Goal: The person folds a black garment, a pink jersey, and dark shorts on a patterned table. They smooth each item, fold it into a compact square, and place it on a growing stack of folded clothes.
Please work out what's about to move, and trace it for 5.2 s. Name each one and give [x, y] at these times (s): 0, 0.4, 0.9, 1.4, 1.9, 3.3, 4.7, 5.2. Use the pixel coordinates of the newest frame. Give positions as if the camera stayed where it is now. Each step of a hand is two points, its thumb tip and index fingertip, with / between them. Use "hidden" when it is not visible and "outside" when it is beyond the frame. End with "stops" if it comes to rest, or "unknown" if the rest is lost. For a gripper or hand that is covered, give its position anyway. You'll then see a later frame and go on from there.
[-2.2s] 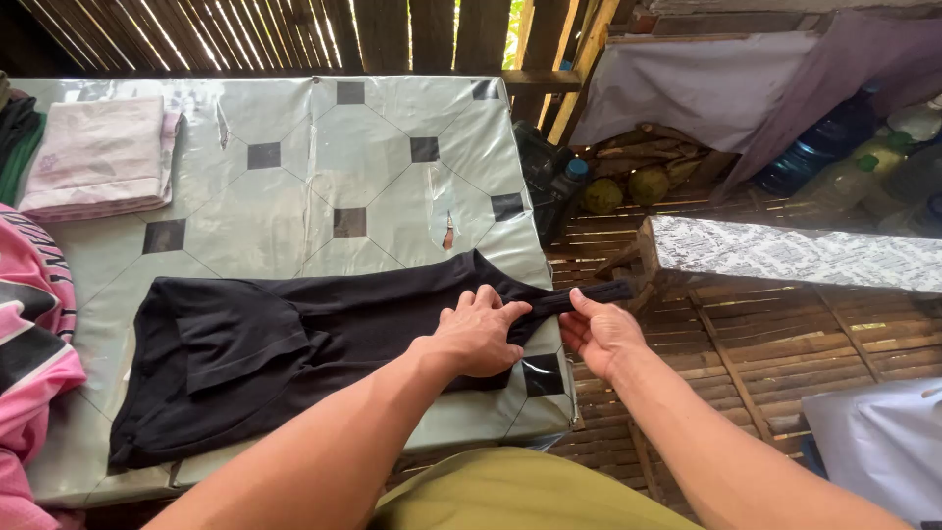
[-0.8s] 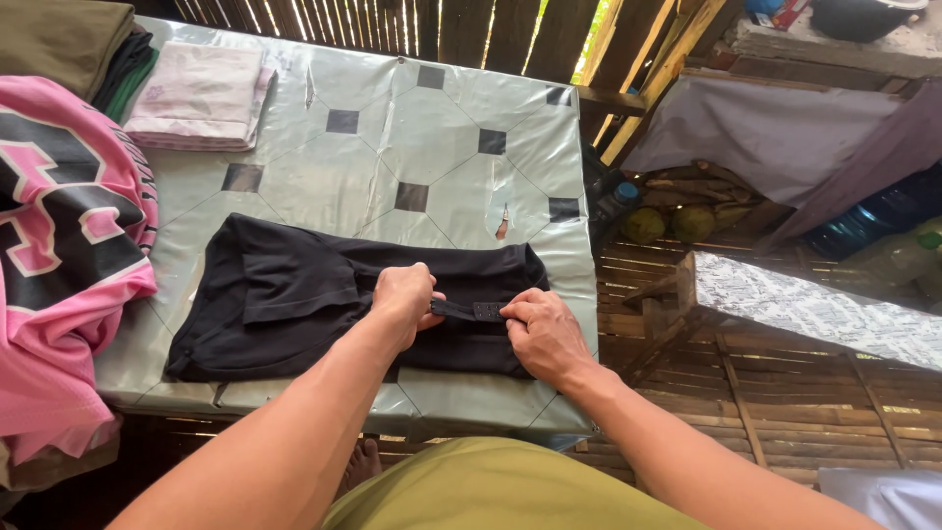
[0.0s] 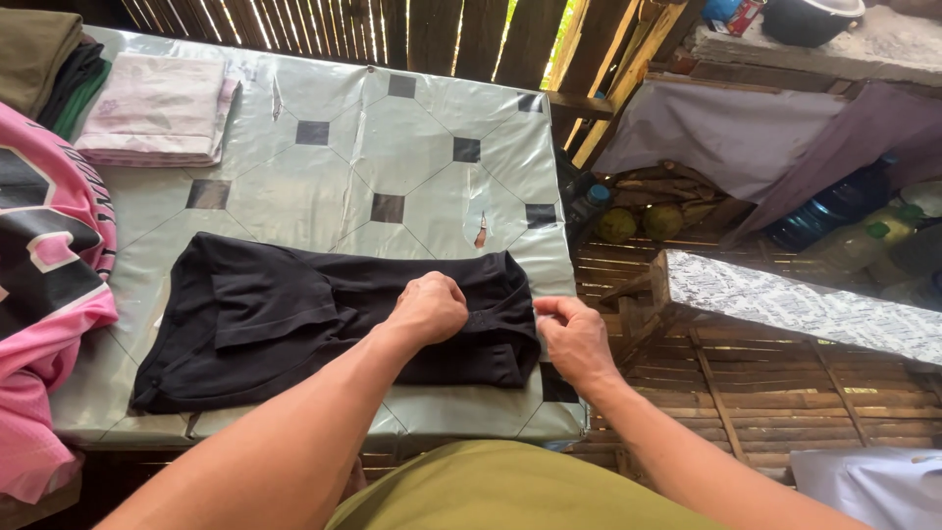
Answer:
black top: [339, 324] [335, 325] [327, 326] [331, 324] [371, 292] [404, 295] [435, 293] [398, 270]
left hand: [455, 310]/[465, 308] [452, 312]/[453, 311] [443, 313]/[429, 268] [412, 321]/[380, 275] [392, 314]/[370, 263] [520, 365]/[497, 336] [426, 312]/[426, 309] [337, 241]/[339, 242]
right hand: [541, 316]/[535, 304] [504, 329]/[519, 287] [477, 307]/[503, 255] [468, 330]/[489, 274] [464, 331]/[507, 287] [556, 317]/[514, 298] [510, 233]/[481, 257] [399, 193]/[393, 198]

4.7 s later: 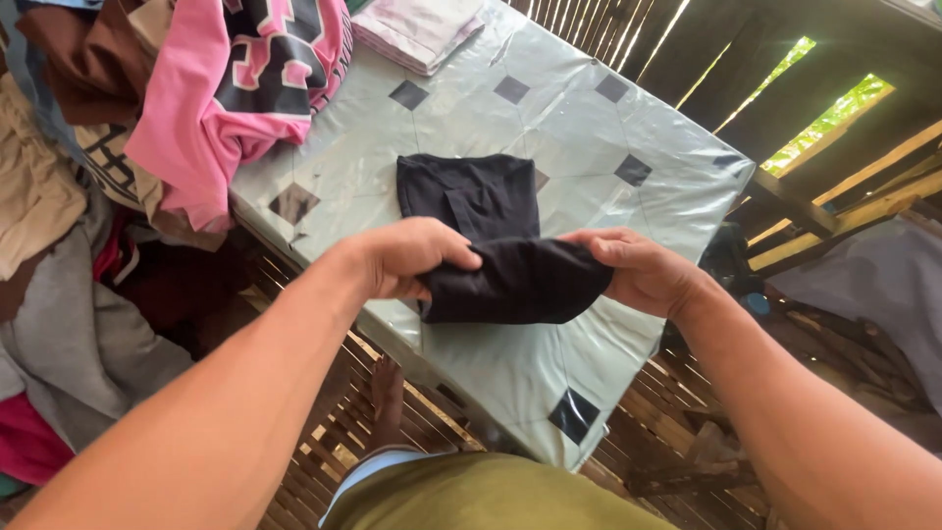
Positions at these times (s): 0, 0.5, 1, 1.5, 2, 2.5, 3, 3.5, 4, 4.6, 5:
black top: [493, 250] [486, 218] [476, 218] [472, 213] [461, 194] [471, 211] [470, 216] [469, 210] [471, 209] [473, 199] [470, 207]
left hand: [476, 260]/[479, 261] [458, 163]/[460, 165] [447, 150]/[434, 145] [440, 145]/[422, 135] [429, 201]/[407, 217] [429, 254]/[402, 256] [432, 226]/[403, 232] [427, 164]/[416, 178] [427, 157]/[403, 158] [482, 198]/[470, 150] [478, 201]/[456, 151]
right hand: [590, 244]/[553, 249] [533, 158]/[526, 159] [516, 154]/[514, 155] [516, 150]/[522, 150] [524, 252]/[529, 258] [527, 266]/[533, 287] [519, 259]/[552, 257] [528, 198]/[533, 214] [524, 201]/[544, 205] [494, 195]/[514, 154] [493, 201]/[513, 167]

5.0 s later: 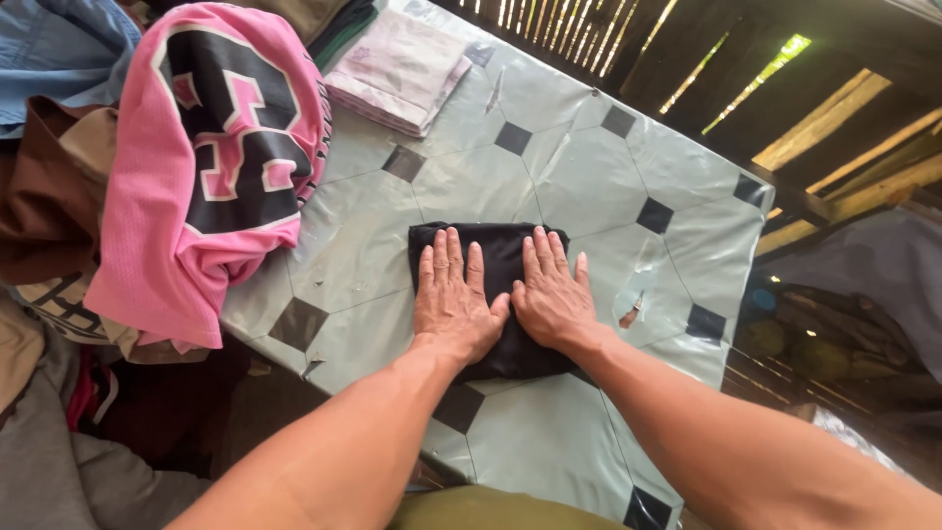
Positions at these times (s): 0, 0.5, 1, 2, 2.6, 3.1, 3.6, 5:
black top: [496, 297] [493, 303] [513, 280] [458, 242] [452, 295] [429, 275] [418, 88] [403, 45]
left hand: [508, 296]/[472, 240] [486, 328]/[455, 276] [472, 244]/[468, 264] [414, 212]/[417, 189] [395, 308]/[369, 285] [356, 280]/[401, 252] [355, 91]/[375, 87] [344, 60]/[348, 28]
right hand: [519, 285]/[532, 240] [507, 341]/[521, 291] [462, 267]/[493, 258] [514, 259]/[514, 250] [490, 340]/[503, 325] [470, 312]/[474, 279] [443, 125]/[461, 86] [433, 94]/[454, 86]

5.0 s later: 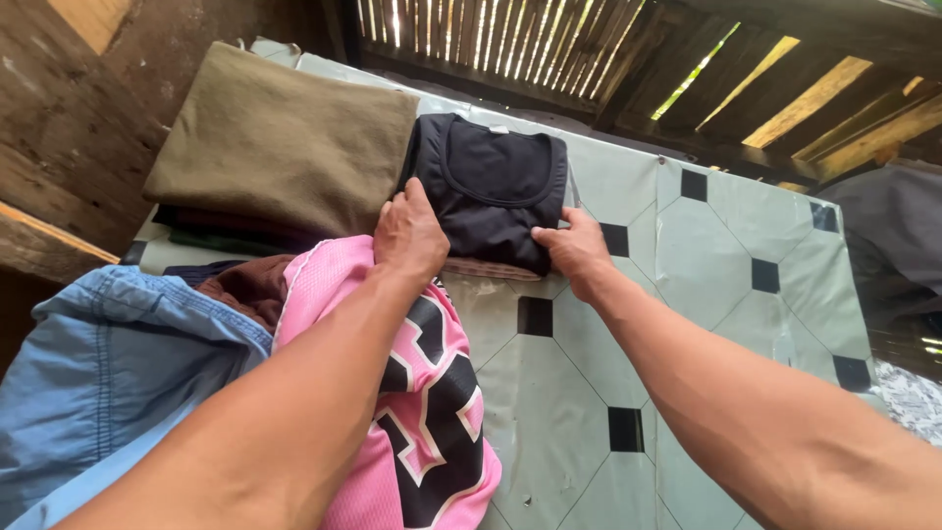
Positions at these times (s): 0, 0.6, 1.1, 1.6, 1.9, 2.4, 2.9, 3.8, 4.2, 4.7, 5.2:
black top: [486, 191] [501, 202] stops
pink number 69 jersey: [405, 390] [405, 390] [396, 425] [438, 470] [547, 489] [673, 462] [705, 509] [713, 441] [747, 484] [754, 486] [745, 479]
beige printed T-shirt: outside outside outside outside outside [518, 518] outside outside outside outside [426, 489]
left hand: [426, 226]/[415, 189] [429, 233]/[422, 180] [439, 288]/[432, 271] [383, 357]/[354, 364] [584, 422]/[558, 424] [607, 473]/[567, 423] [713, 522]/[696, 440] [436, 430]/[417, 378] [388, 424]/[355, 368] [450, 414]/[432, 394] [548, 445]/[549, 385]
right hand: [534, 233]/[542, 212] [546, 251]/[576, 217] [510, 322]/[499, 271] [509, 375]/[481, 351] [591, 359]/[538, 338] [678, 372]/[666, 365] [688, 465]/[669, 435] [800, 388]/[809, 354] [674, 407]/[692, 342] [549, 462]/[556, 380] [761, 485]/[792, 459]

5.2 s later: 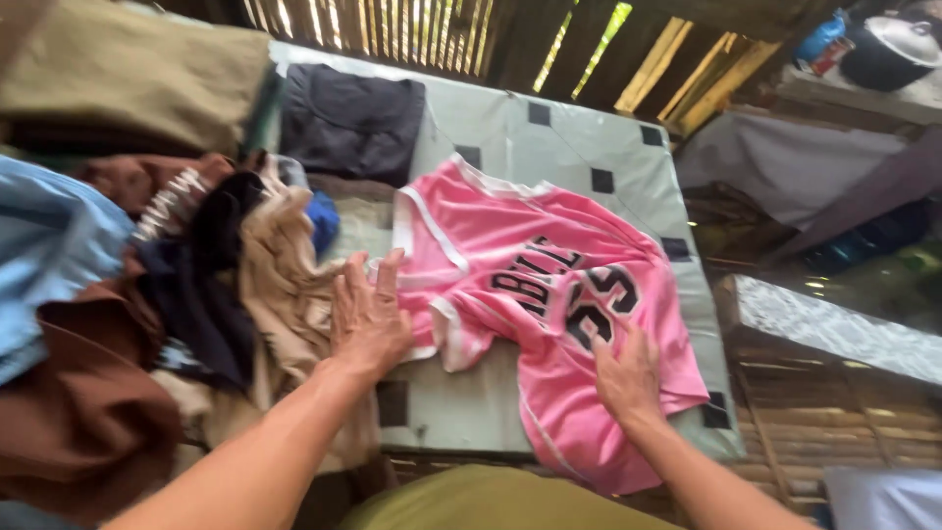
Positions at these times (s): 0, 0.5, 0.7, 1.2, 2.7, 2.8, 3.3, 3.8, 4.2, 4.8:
pink number 69 jersey: [552, 302] [574, 320] [566, 321] [562, 329] [560, 330] [559, 329] [562, 318] [564, 326] [561, 323] [566, 329]
left hand: [406, 308]/[394, 247] [397, 334]/[404, 299] [383, 367]/[360, 309] [475, 369]/[479, 314] [439, 205]/[429, 193] [440, 204]/[425, 184] [450, 168]/[434, 152] [496, 238]/[486, 215] [461, 315]/[460, 306] [509, 450]/[504, 432]
right hand: [592, 332]/[620, 313] [652, 358]/[672, 313] [681, 383]/[719, 353] [645, 391]/[633, 356] [722, 262]/[714, 242] [731, 269]/[719, 263] [751, 214]/[754, 204] [614, 359]/[627, 317] [601, 366]/[616, 332] [574, 390]/[595, 355]

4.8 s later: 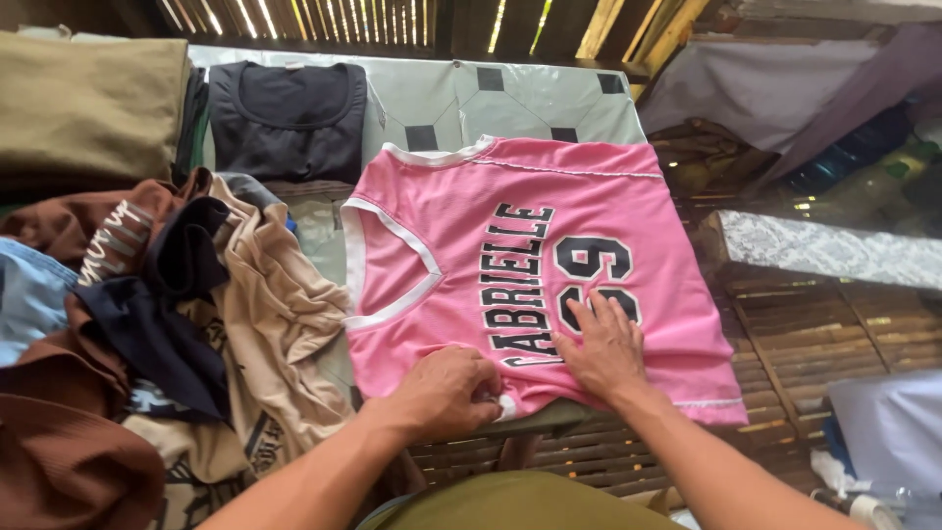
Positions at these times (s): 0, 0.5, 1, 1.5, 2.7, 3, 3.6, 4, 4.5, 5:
pink number 69 jersey: [537, 280] [531, 280] [523, 279] [531, 289] [556, 302] [560, 304] [559, 299] [552, 295] [523, 289] [525, 284]
left hand: [497, 412]/[490, 394] [500, 394]/[491, 367] [480, 375]/[483, 362] [492, 426]/[480, 411] [373, 366]/[335, 348] [365, 357]/[344, 354] [364, 348]/[349, 347] [367, 368]/[346, 356] [436, 290]/[394, 250] [442, 316]/[412, 259]
right hand: [557, 339]/[573, 300] [662, 320]/[669, 311] [737, 376]/[725, 380] [749, 381]/[738, 380] [575, 425]/[575, 410] [601, 402]/[602, 399] [601, 423]/[611, 404] [546, 404]/[559, 401] [562, 334]/[580, 284] [563, 331]/[581, 286]

